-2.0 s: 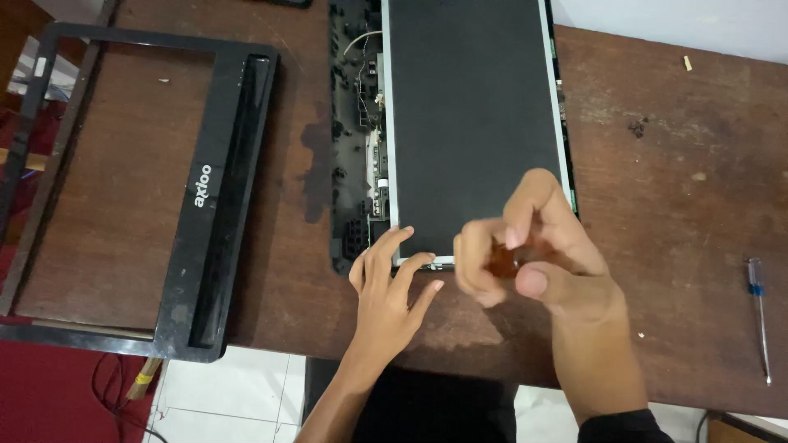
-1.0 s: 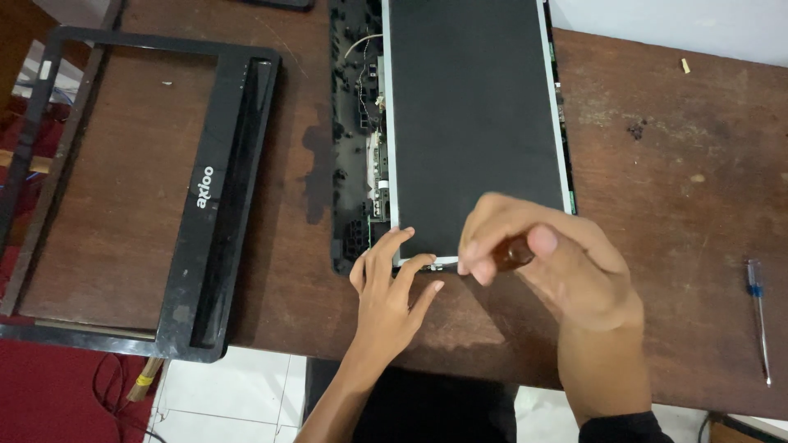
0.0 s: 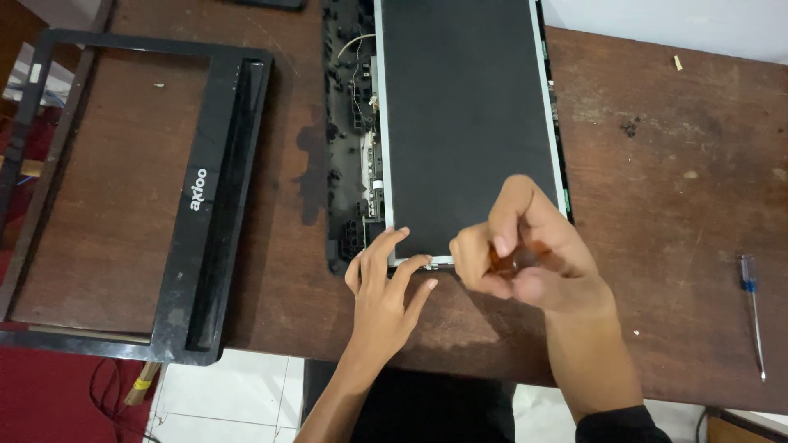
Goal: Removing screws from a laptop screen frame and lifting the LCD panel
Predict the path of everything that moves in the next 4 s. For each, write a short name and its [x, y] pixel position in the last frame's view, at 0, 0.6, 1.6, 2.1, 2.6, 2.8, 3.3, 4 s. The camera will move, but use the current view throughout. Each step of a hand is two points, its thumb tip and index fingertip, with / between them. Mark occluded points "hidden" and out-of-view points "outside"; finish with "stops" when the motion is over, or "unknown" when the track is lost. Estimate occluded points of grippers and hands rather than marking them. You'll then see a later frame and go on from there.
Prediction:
orange-handled screwdriver: [505, 260] [508, 257] [512, 259] [505, 252] [512, 244] [506, 253] [502, 255] [554, 263]
right hand: [515, 284]/[507, 255] [531, 237]/[492, 250] [531, 274]/[503, 251] [540, 245]/[465, 246] [529, 254]/[509, 235] [532, 241]/[480, 265] [519, 266]/[501, 244] [601, 266]/[535, 271]

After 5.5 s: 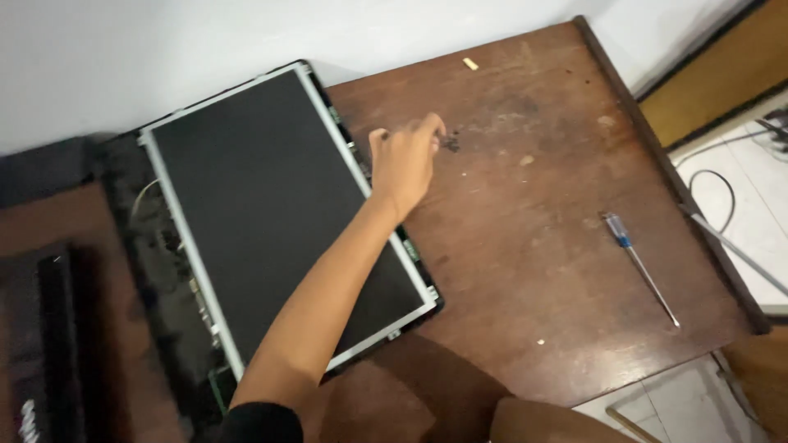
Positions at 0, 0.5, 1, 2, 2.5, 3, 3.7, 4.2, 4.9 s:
orange-handled screwdriver: hidden hidden hidden [416, 288] [415, 300] [402, 300] [376, 362] [379, 383] [382, 367]
left hand: [430, 147]/[436, 138] [434, 137]/[440, 127] [331, 210]/[336, 200] [310, 387]/[233, 375] [298, 385]/[215, 375] stops

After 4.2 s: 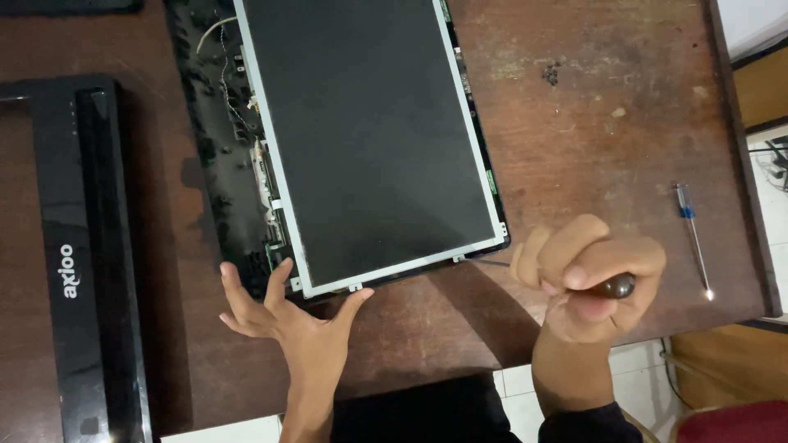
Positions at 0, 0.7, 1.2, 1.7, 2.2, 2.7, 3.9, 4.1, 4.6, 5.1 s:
orange-handled screwdriver: [597, 284] [592, 271] [584, 287] [593, 285] [583, 283] [569, 281] [572, 272] [566, 287] [558, 284] [566, 279]
right hand: [595, 307]/[573, 283] [627, 258]/[613, 270] [630, 312]/[594, 281] [661, 347]/[619, 272] [659, 301]/[603, 257] [602, 291]/[562, 267] [629, 266]/[556, 247] [585, 325]/[575, 272] [642, 316]/[554, 259] [623, 279]/[553, 250]

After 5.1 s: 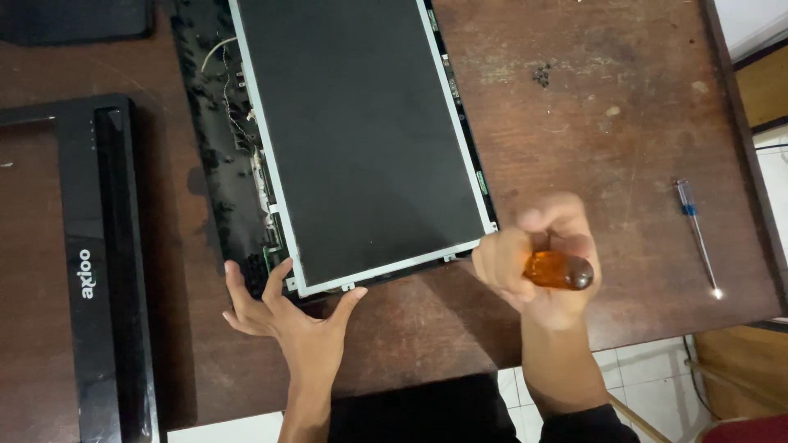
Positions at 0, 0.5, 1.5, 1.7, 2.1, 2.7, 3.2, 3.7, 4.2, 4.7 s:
orange-handled screwdriver: [542, 268] [537, 256] [532, 248] [537, 252] [531, 262] [526, 263] [536, 257] [502, 253] [509, 256] [509, 259]
left hand: [366, 290]/[289, 262] [367, 290]/[291, 262] [365, 291]/[290, 264] [366, 291]/[289, 263] [364, 292]/[289, 264] [367, 291]/[302, 270] [452, 265]/[441, 253] [452, 255]/[444, 254] [455, 258]/[446, 256] [456, 260]/[445, 261]
right hand: [597, 267]/[528, 240] [579, 263]/[516, 227] [558, 268]/[522, 240] [566, 277]/[501, 215] [555, 286]/[525, 255] [540, 290]/[519, 254] [549, 285]/[524, 239] [513, 265]/[470, 213] [514, 280]/[472, 267] [512, 281]/[478, 265]

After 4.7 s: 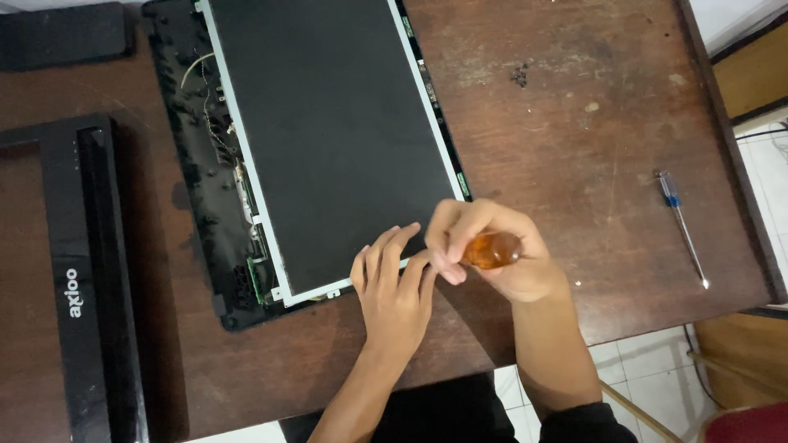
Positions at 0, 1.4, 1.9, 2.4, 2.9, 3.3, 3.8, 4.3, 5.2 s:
orange-handled screwdriver: [481, 252] [748, 225] [743, 167] [741, 155] [717, 147] [578, 180] [548, 182] [544, 185] [502, 257]
small black screw: hidden [469, 244] [540, 65] [547, 63] hidden hidden hidden hidden hidden
left hand: [441, 258]/[430, 259] [453, 241]/[451, 246] [518, 71]/[524, 78] [518, 72]/[531, 70] [465, 158]/[467, 167] [459, 182]/[454, 189] [451, 190]/[456, 183] [444, 183]/[455, 181] [440, 186]/[452, 186]
right hand: [484, 273]/[454, 260] [751, 239]/[726, 218] [773, 179]/[730, 150] [766, 166]/[716, 142] [724, 157]/[712, 129] [609, 174]/[570, 173] [569, 173]/[532, 176] [565, 182]/[528, 184] [491, 271]/[498, 268]

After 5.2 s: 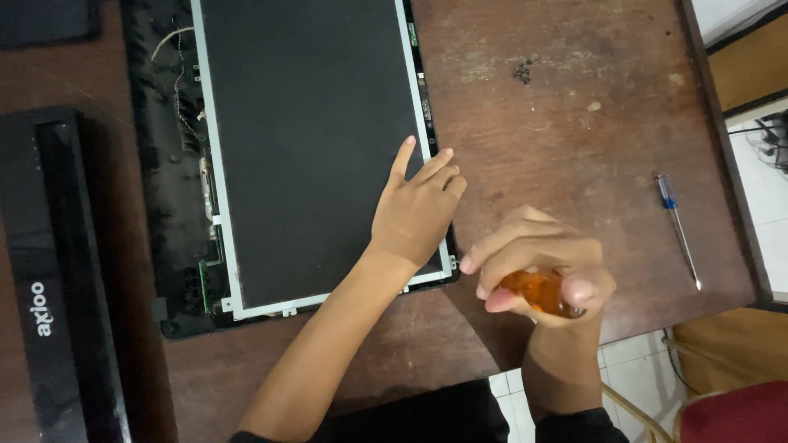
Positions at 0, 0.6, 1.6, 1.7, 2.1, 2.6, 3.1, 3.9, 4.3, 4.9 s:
orange-handled screwdriver: [523, 284] [523, 278] [552, 301] [553, 293] [575, 263] [549, 279] [549, 271] [556, 272] [545, 260] [531, 277]
right hand: [510, 299]/[519, 297] [499, 289]/[549, 265] [588, 318]/[573, 282] [594, 304]/[567, 262] [615, 277]/[552, 262] [577, 311]/[523, 276] [599, 303]/[540, 261] [620, 301]/[554, 244] [592, 290]/[522, 255] [566, 310]/[504, 268]

